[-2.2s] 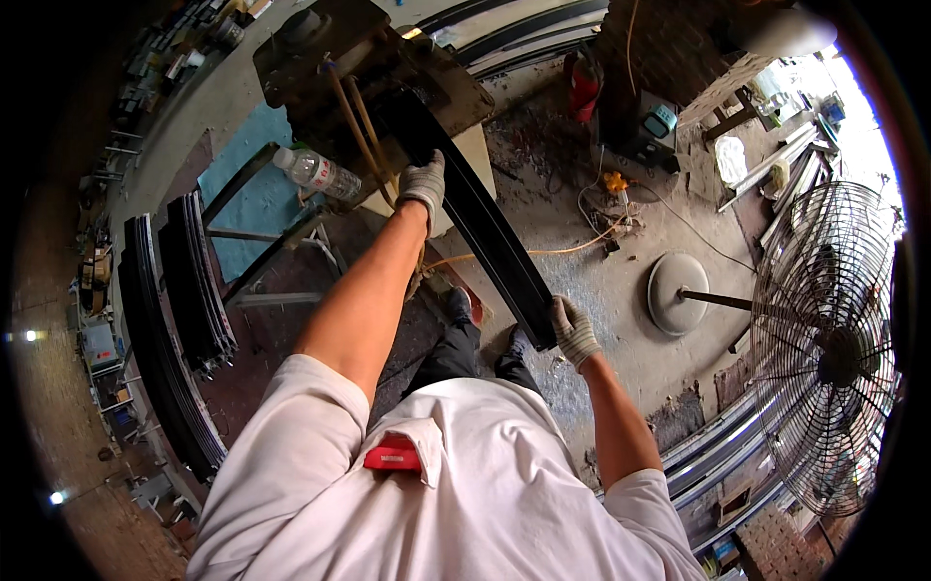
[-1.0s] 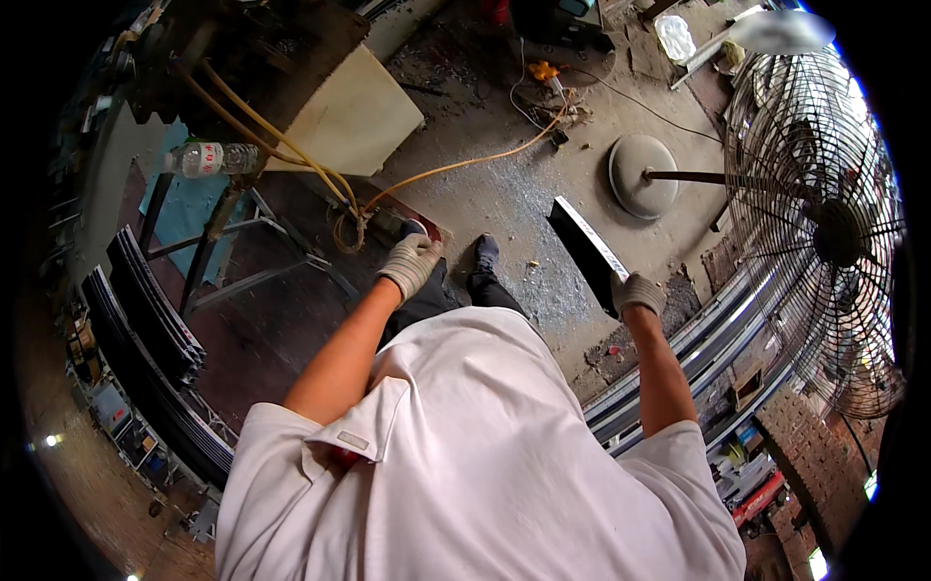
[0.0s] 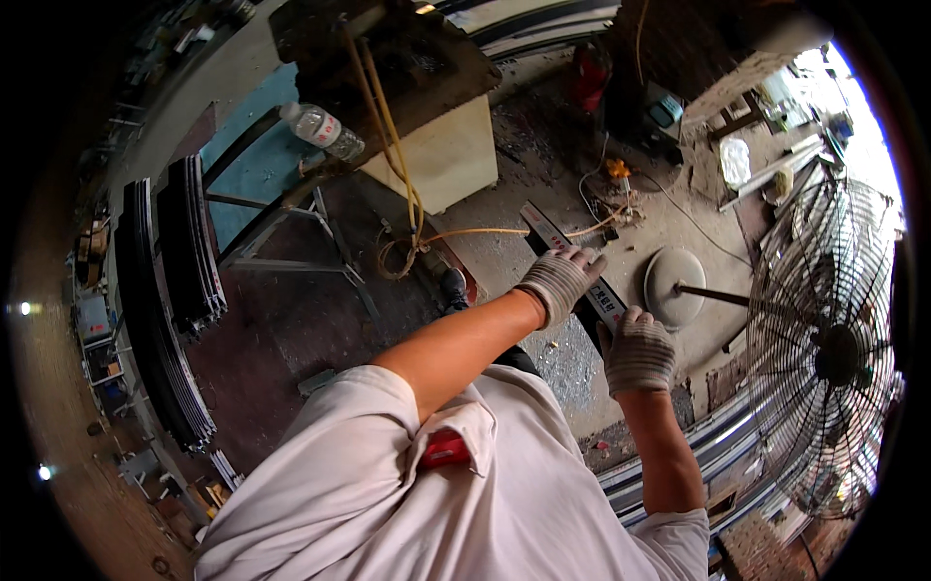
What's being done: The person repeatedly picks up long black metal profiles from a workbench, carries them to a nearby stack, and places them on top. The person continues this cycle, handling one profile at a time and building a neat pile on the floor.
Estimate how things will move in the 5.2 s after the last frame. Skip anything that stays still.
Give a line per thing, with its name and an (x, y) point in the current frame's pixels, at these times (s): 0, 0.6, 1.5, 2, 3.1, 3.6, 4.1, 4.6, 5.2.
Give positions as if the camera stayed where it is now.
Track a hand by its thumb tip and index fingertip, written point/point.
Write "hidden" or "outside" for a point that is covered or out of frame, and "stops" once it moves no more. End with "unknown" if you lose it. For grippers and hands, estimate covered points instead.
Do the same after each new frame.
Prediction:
black metal profile with white label: (573, 276) (590, 213) (512, 179) (511, 168) (505, 165) (507, 166) (504, 169) (511, 171) (479, 221)
left hand: (574, 296)/(600, 258) (586, 244)/(581, 220) (477, 115)/(479, 147) (475, 104)/(473, 138) (478, 116)/(473, 147) (476, 108)/(473, 136) (482, 125)/(470, 141) (503, 141)/(492, 150) (473, 227)/(468, 216)
right hand: (605, 325)/(632, 320) (561, 318)/(575, 273) (587, 298)/(592, 275) (591, 277)/(594, 256) (589, 278)/(591, 264) (582, 273)/(584, 264) (563, 269)/(566, 268) (580, 282)/(582, 283) (607, 317)/(609, 303)

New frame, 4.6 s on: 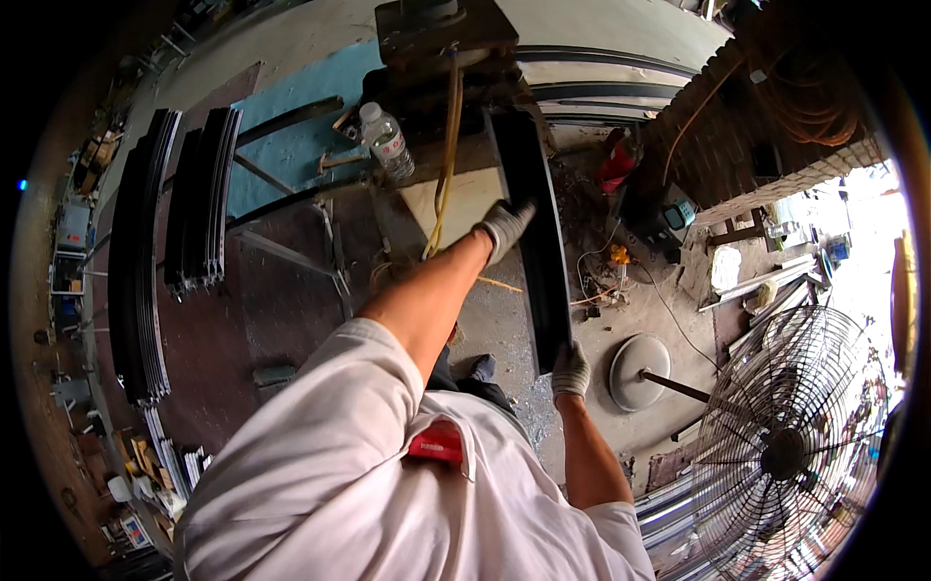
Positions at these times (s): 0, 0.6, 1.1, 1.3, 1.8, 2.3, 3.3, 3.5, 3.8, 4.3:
black metal profile with white label: (537, 237) (502, 276) (372, 211) (286, 190) (197, 188) (213, 196) (196, 209) (205, 197) (203, 191) (219, 181)
black metal profile bundle: (214, 196) (214, 196) (214, 196) (214, 196) (214, 196) (214, 196) (209, 210) (209, 200) (202, 190) (222, 179)
left hand: (541, 209)/(525, 212) (504, 283)/(499, 270) (408, 263)/(410, 251) (298, 224)/(306, 218) (194, 192)/(197, 195) (212, 197)/(210, 210) (204, 246)/(195, 255) (205, 250)/(196, 256) (213, 257)/(208, 257) (220, 256)/(210, 252)
right hand: (567, 351)/(568, 353) (586, 388)/(590, 376) (472, 308)/(475, 298) (362, 275)/(369, 264) (362, 282)/(364, 276) (428, 316)/(430, 325) (439, 341)/(444, 346) (427, 339)/(431, 345) (347, 284)/(353, 284) (243, 189)/(259, 187)

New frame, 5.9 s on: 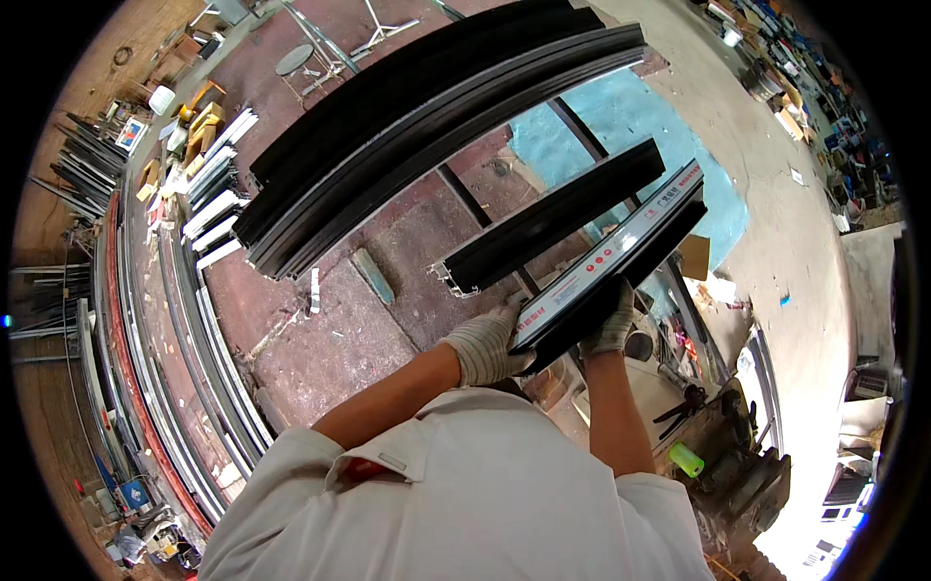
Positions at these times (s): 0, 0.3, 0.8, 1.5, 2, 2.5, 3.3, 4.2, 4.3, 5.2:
black metal profile with white label: (611, 261) (605, 253) (603, 249) (602, 247) (607, 246) (603, 245) (582, 252) (587, 247) (588, 248) (499, 189)
black metal profile bundle: (626, 279) (618, 272) (619, 266) (620, 263) (623, 267) (616, 267) (602, 273) (604, 270) (604, 270) (552, 199)
black metal profile with white label: (553, 215) (553, 215) (553, 215) (553, 215) (553, 215) (553, 215) (562, 212) (561, 217) (562, 220) (415, 185)
left hand: (527, 356)/(518, 318) (515, 335)/(508, 292) (523, 337)/(512, 287) (523, 330)/(506, 281) (523, 331)/(513, 276) (520, 331)/(509, 284) (537, 214)/(514, 189) (546, 241)/(522, 217) (550, 246)/(525, 220) (422, 267)/(397, 232)
right hand: (626, 279)/(606, 267) (619, 267)/(598, 253) (622, 260)/(598, 246) (628, 257)/(601, 242) (629, 265)/(610, 248) (626, 265)/(605, 252) (617, 268)/(599, 257) (615, 267)/(606, 251) (616, 270)/(610, 252) (536, 241)/(517, 211)

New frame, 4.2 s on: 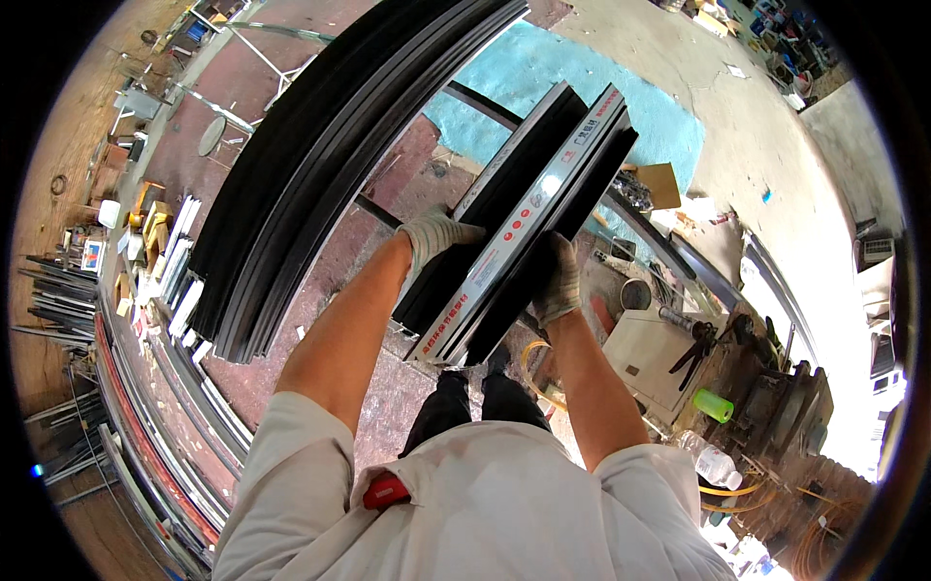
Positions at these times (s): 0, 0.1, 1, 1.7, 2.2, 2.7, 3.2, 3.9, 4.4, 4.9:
black metal profile with white label: (524, 225) (525, 226) (386, 211) (174, 423) (180, 417) (175, 367) (175, 358) (204, 355) (219, 353) (222, 350)
black metal profile bundle: (551, 241) (553, 241) (430, 208) (174, 412) (179, 403) (173, 355) (172, 348) (201, 347) (216, 345) (219, 343)
black metal profile with white label: (487, 203) (489, 205) (333, 218) (187, 429) (191, 431) (188, 382) (188, 372) (217, 367) (232, 362) (237, 360)
left hand: (480, 235)/(451, 218) (484, 239)/(454, 219) (338, 322)/(317, 289) (196, 447)/(201, 443) (188, 433)/(196, 431) (177, 385)/(188, 385) (174, 374)/(186, 377) (203, 362)/(210, 363) (220, 358)/(226, 359) (224, 357)/(230, 359)
right hand: (559, 235)/(547, 221) (561, 238)/(551, 220) (437, 253)/(416, 225) (168, 414)/(174, 404) (168, 402)/(171, 395) (165, 356)/(173, 356) (167, 350)/(175, 348) (195, 349)/(201, 344) (211, 347)/(215, 343) (215, 344)/(218, 343)

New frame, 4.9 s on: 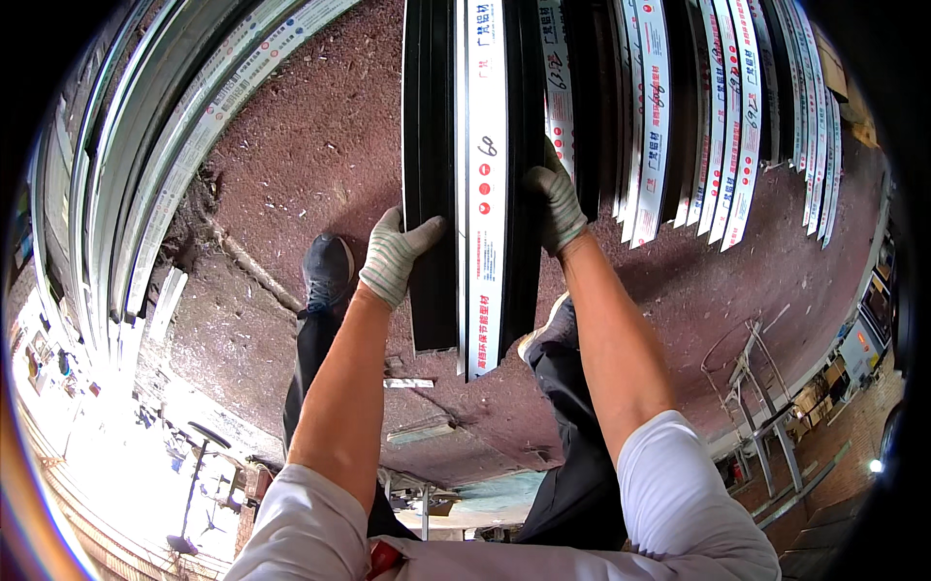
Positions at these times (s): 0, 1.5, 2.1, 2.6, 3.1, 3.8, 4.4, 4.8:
black metal profile with white label: (489, 174) (482, 164) (489, 126) (478, 130) (473, 133) (514, 145) stops
black metal profile bundle: (524, 174) (511, 160) (516, 126) (506, 127) (503, 131) (542, 142) stops
black metal profile with white label: (429, 174) (413, 172) (422, 155) (416, 143) (414, 145) (418, 143) (420, 157) (420, 157)
left hand: (445, 220)/(435, 209) (431, 205)/(422, 195) (437, 221)/(422, 204) (426, 207)/(416, 198) (427, 200)/(408, 202) (427, 201)/(406, 201) (415, 260)/(396, 255) (426, 361)/(413, 353)
right hand: (527, 180)/(530, 126) (525, 175)/(521, 170) (518, 173)/(549, 136) (494, 180)/(539, 135) (479, 180)/(536, 137) (542, 180)/(551, 150) (541, 254)/(554, 238) (538, 375)/(536, 375)

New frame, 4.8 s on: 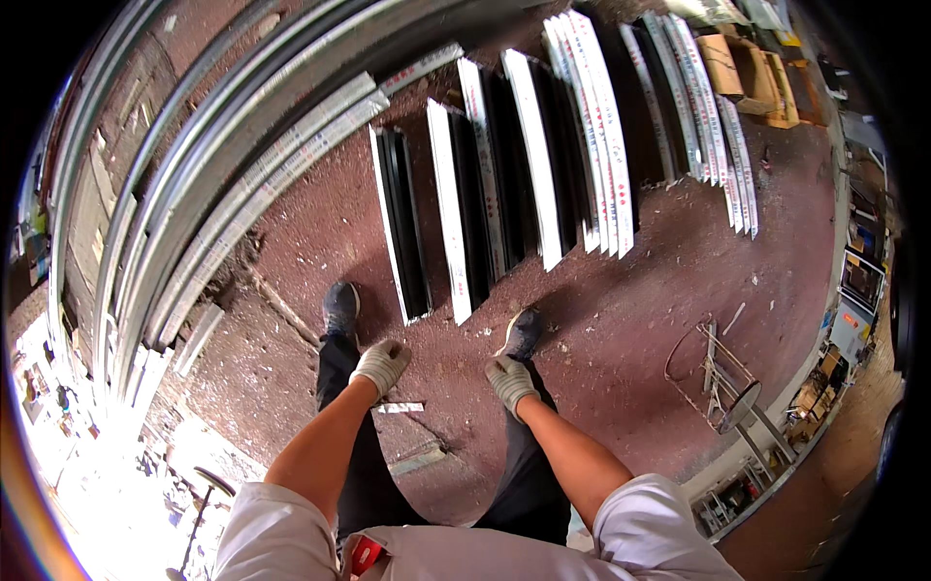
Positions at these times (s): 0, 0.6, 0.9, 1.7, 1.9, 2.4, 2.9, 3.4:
left hand: (410, 352)/(402, 352) (495, 394)/(482, 386) (508, 435)/(495, 423) (203, 467)/(217, 464) (252, 492)/(267, 489) (299, 520)/(305, 516) (206, 502)/(212, 498) (229, 505)/(237, 504)
right hand: (490, 365)/(491, 369) (600, 366)/(600, 381) (660, 363)/(657, 371) (335, 414)/(346, 414) (357, 424)/(364, 419) (483, 486)/(484, 480) (425, 505)/(427, 500) (290, 500)/(297, 500)

